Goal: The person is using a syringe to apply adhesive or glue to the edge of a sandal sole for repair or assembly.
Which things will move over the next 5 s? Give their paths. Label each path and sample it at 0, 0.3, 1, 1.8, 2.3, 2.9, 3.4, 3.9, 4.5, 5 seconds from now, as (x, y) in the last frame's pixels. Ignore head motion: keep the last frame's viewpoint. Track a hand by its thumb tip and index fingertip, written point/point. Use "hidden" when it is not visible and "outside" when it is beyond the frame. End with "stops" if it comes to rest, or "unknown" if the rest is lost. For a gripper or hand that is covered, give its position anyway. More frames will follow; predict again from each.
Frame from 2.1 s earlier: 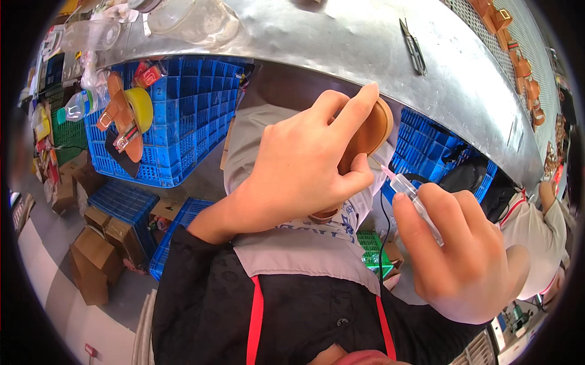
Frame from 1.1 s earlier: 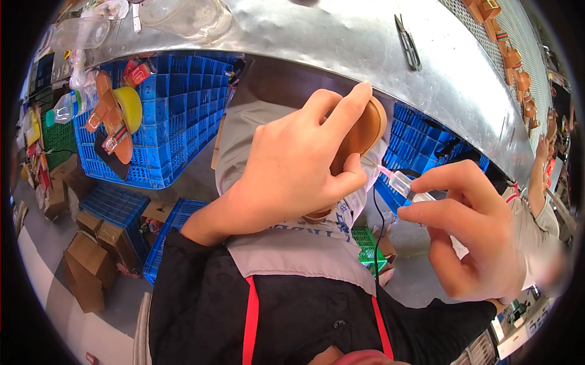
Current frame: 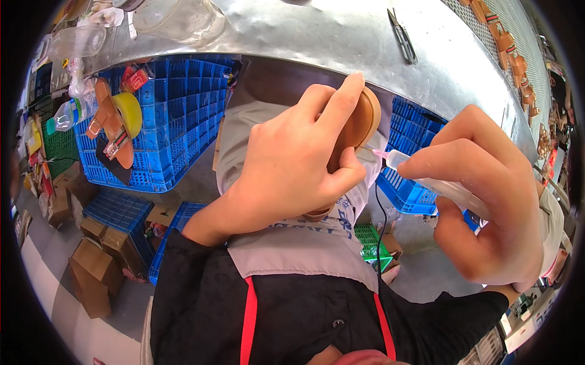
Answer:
tan leather sandal: (353, 133) (351, 133) (351, 134) (348, 137) (347, 137) (339, 130) (340, 134) (350, 132) (362, 125) (366, 123)
clear syringe with pink needle hub: (435, 185) (435, 184) (437, 180) (436, 196) (431, 194) (393, 200) (399, 195) (400, 193) (404, 193) (415, 194)
left hand: (344, 151)/(361, 79) (343, 150)/(358, 78) (342, 154)/(357, 81) (332, 153)/(359, 83) (333, 152)/(358, 81) (333, 142)/(348, 74) (340, 147)/(350, 78) (355, 145)/(361, 80) (357, 146)/(358, 82) (349, 149)/(358, 78)
right hand: (463, 214)/(413, 176) (461, 216)/(412, 171) (467, 206)/(424, 167) (464, 221)/(431, 192) (453, 214)/(421, 187) (393, 232)/(382, 223) (400, 240)/(389, 215) (396, 231)/(391, 224) (401, 232)/(391, 214) (419, 231)/(404, 212)

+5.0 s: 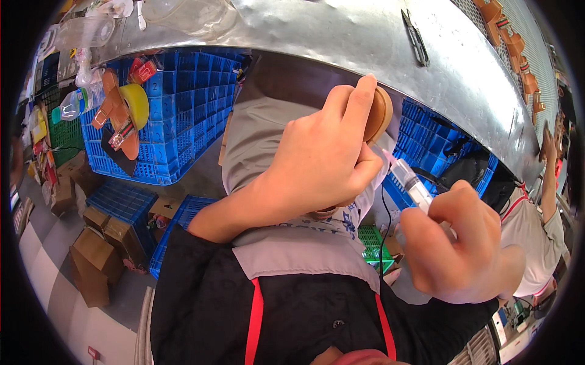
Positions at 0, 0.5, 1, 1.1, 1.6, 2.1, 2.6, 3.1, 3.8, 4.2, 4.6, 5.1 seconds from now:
tan leather sandal: (375, 124) (380, 129) (383, 131) (383, 131) (385, 135) (387, 137) (388, 139) (389, 141) (386, 141) (376, 146) (372, 149) (376, 143)
clear syringe with pink needle hub: (421, 198) (435, 198) (431, 195) (430, 195) (431, 197) (436, 198) (439, 200) (440, 199) (445, 202) (445, 202) (445, 205) (440, 196)
left hand: (357, 149)/(369, 78) (353, 151)/(387, 82) (357, 153)/(387, 85) (357, 153)/(385, 85) (359, 156)/(388, 88) (359, 159)/(392, 93) (360, 159)/(393, 94) (361, 160)/(395, 97) (360, 161)/(394, 97) (369, 158)/(396, 99) (372, 162)/(405, 107) (371, 157)/(397, 105)
right hand: (423, 235)/(410, 216) (451, 240)/(432, 223) (449, 232)/(431, 218) (446, 233)/(427, 219) (447, 236)/(428, 223) (452, 238)/(436, 228) (452, 241)/(439, 234) (454, 234)/(442, 229) (457, 243)/(449, 239) (457, 234)/(451, 234) (460, 235)/(450, 235) (460, 226)/(451, 221)

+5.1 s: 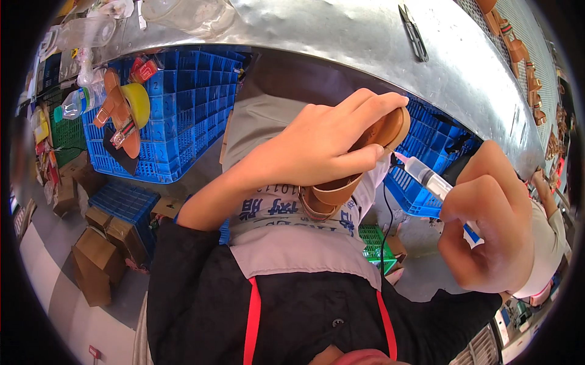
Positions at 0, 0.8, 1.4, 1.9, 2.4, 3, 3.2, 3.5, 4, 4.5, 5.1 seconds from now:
tan leather sandal: (377, 138) (386, 135) (378, 140) (373, 138) (377, 131) (397, 145) (404, 148) (411, 153) (415, 151) (411, 150) (416, 164)
clear syringe with pink needle hub: (442, 191) (449, 193) (479, 192) (467, 191) (468, 189) (454, 196) (459, 203) (467, 214) (473, 213) (474, 205) (477, 195)
left hand: (372, 152)/(397, 100) (371, 146)/(405, 92) (360, 150)/(401, 96) (354, 151)/(395, 95) (364, 143)/(395, 94) (368, 155)/(405, 106) (368, 158)/(410, 106) (372, 164)/(418, 113) (377, 166)/(421, 112) (374, 164)/(415, 111) (373, 175)/(427, 120)
right hand: (463, 222)/(454, 216) (474, 231)/(463, 226) (493, 241)/(500, 231) (487, 229)/(490, 221) (477, 226)/(483, 215) (472, 232)/(471, 219) (480, 238)/(477, 230) (482, 253)/(477, 246) (482, 250)/(482, 247) (482, 247)/(482, 237) (344, 173)/(278, 117)

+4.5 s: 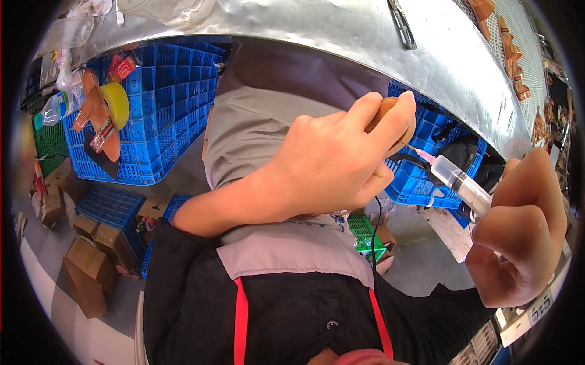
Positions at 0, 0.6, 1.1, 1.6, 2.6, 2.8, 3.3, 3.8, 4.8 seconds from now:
tan leather sandal: (402, 139) (407, 152) (407, 162) (397, 157) (347, 96) (353, 101) (363, 107) (359, 106) (350, 98)
clear syringe with pink needle hub: (471, 193) (487, 186) (497, 179) (553, 146) (402, 149) (401, 154) (404, 151) (409, 139) (397, 121)
left hand: (363, 155)/(406, 99) (362, 165)/(418, 108) (362, 170)/(421, 111) (362, 171)/(418, 90) (337, 111)/(349, 39) (342, 114)/(353, 43) (348, 121)/(362, 52) (347, 121)/(353, 53) (340, 113)/(348, 44)
right hand: (479, 235)/(483, 227) (340, 166)/(265, 104) (147, 142)/(92, 92) (361, 176)/outside (404, 164)/(415, 133) (398, 169)/(410, 135) (407, 183)/(412, 145) (429, 184)/(427, 140) (419, 173)/(412, 125)

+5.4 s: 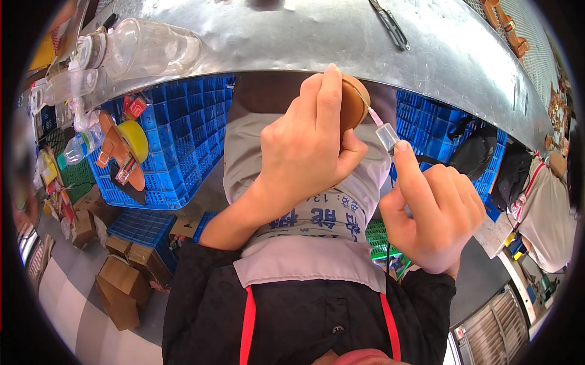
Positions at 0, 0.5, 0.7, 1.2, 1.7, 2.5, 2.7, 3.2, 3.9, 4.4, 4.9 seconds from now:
tan leather sandal: (350, 115) (347, 115) (345, 114) (345, 115) (346, 114) (339, 113) (342, 108) (331, 118) (323, 120) (321, 117) (325, 111)
clear syringe with pink needle hub: (391, 142) (389, 149) (386, 151) (384, 156) (381, 159) (381, 166) (422, 163) (372, 78) (380, 87) (379, 90) (376, 91)
right hand: (414, 187)/(400, 146) (412, 191)/(398, 154) (396, 191)/(394, 159) (403, 193)/(391, 157) (391, 199)/(388, 164) (391, 198)/(390, 162) (416, 182)/(437, 131) (357, 102)/(341, 72) (359, 103)/(345, 79) (358, 104)/(346, 81) (356, 104)/(347, 83)

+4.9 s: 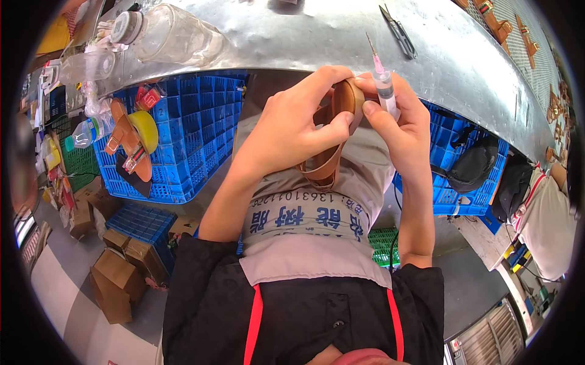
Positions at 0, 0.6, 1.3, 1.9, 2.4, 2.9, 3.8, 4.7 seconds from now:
tan leather sandal: (338, 109) (336, 106) (340, 104) (353, 103) (361, 105) (352, 123) (369, 116) (360, 132)
clear syringe with pink needle hub: (386, 93) (381, 91) (370, 96) (379, 97) (389, 99) (407, 103) (400, 122) (449, 116)
left hand: (348, 118)/(348, 78) (342, 116)/(344, 77) (341, 121)/(341, 80) (350, 123)/(355, 74) (356, 122)/(360, 76) (366, 134)/(360, 85) (363, 127)/(367, 85) (358, 143)/(365, 85)
right hand: (367, 105)/(359, 85) (362, 103)/(356, 86) (353, 110)/(352, 91) (354, 113)/(356, 87) (363, 113)/(366, 86) (376, 118)/(376, 92) (370, 127)/(373, 101) (429, 133)/(432, 96)

